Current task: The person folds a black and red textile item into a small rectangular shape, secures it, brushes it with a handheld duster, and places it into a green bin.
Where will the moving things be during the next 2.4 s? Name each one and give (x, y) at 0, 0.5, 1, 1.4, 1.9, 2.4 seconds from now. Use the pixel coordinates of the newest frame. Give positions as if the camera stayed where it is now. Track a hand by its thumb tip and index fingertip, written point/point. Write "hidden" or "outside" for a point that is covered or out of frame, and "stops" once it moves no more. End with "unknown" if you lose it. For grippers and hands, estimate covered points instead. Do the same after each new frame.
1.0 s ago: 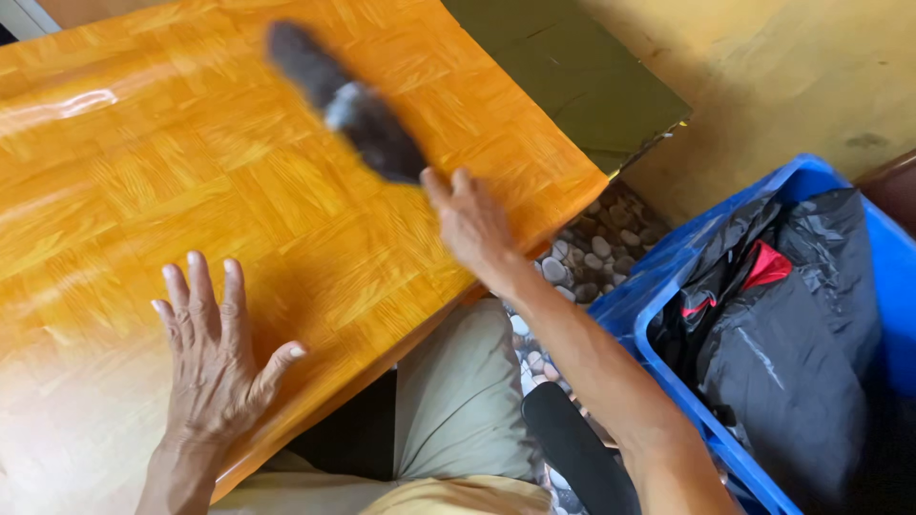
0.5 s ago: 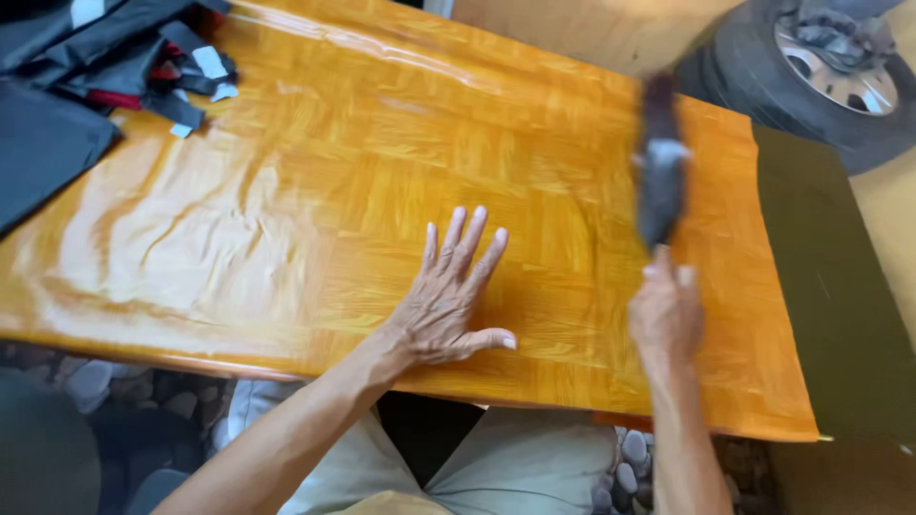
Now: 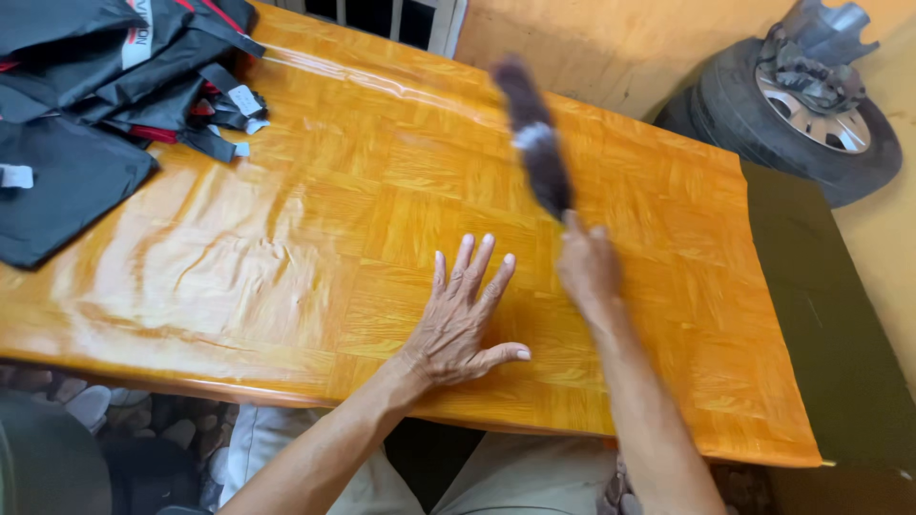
dark feather duster with blue handle: (545, 169) (567, 257) (740, 305) (791, 304) (752, 303) (752, 303)
left hand: (531, 360)/(516, 259) (522, 347)/(500, 251) (527, 354)/(519, 269) (526, 369)/(526, 287) (525, 364)/(514, 286) (504, 340)/(492, 272)
right hand: (568, 241)/(571, 211) (613, 365)/(612, 325) (742, 381)/(746, 355) (751, 412)/(790, 396) outside outside

